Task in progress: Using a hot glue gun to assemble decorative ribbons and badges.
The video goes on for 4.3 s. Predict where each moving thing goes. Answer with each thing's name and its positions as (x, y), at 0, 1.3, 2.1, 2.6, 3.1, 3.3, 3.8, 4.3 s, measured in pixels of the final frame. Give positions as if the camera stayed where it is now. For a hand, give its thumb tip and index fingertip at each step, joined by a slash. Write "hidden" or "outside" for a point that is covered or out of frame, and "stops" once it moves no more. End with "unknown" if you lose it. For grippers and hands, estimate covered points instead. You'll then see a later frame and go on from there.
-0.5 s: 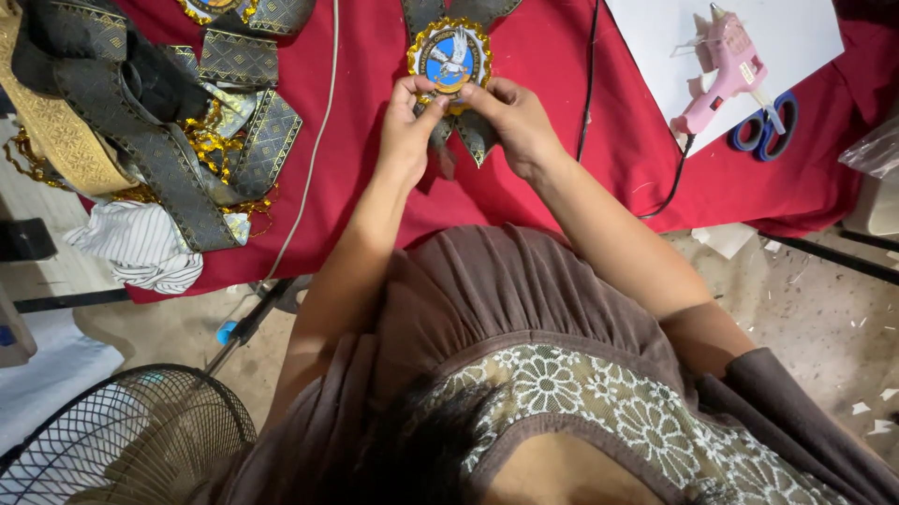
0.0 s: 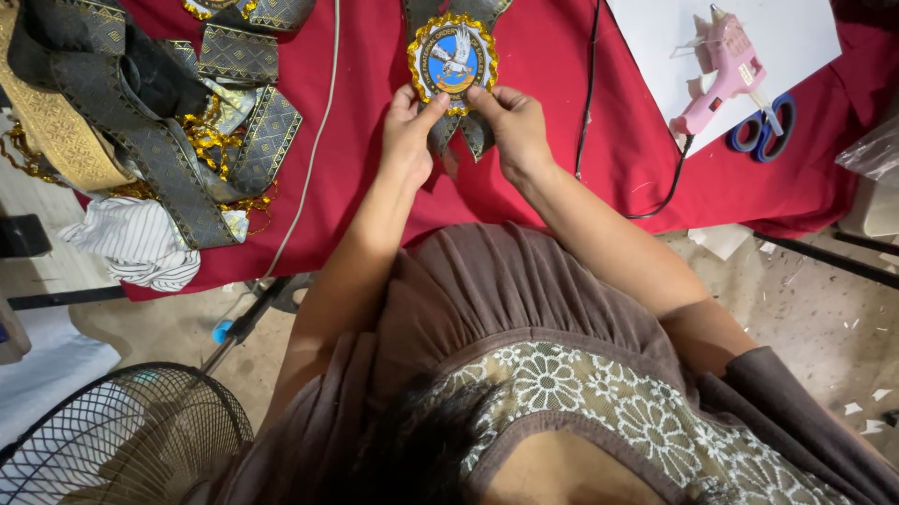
round eagle badge with gold trim and dark ribbon: (452, 59) (439, 60) (432, 58) (428, 62) (438, 65) (434, 66) (422, 69) (436, 62)
left hand: (443, 96)/(429, 80) (425, 93)/(442, 80) (437, 91)/(440, 75) (428, 95)/(440, 75) (437, 95)/(438, 80) (432, 95)/(436, 81) (409, 93)/(428, 97) (433, 92)/(426, 72)
right hand: (473, 89)/(469, 99) (442, 94)/(446, 78) (462, 94)/(464, 100) (477, 63)/(466, 52) (569, 66)/(564, 73) (700, 55)/(690, 63) (749, 17)/(724, 40) (484, 69)/(478, 77)

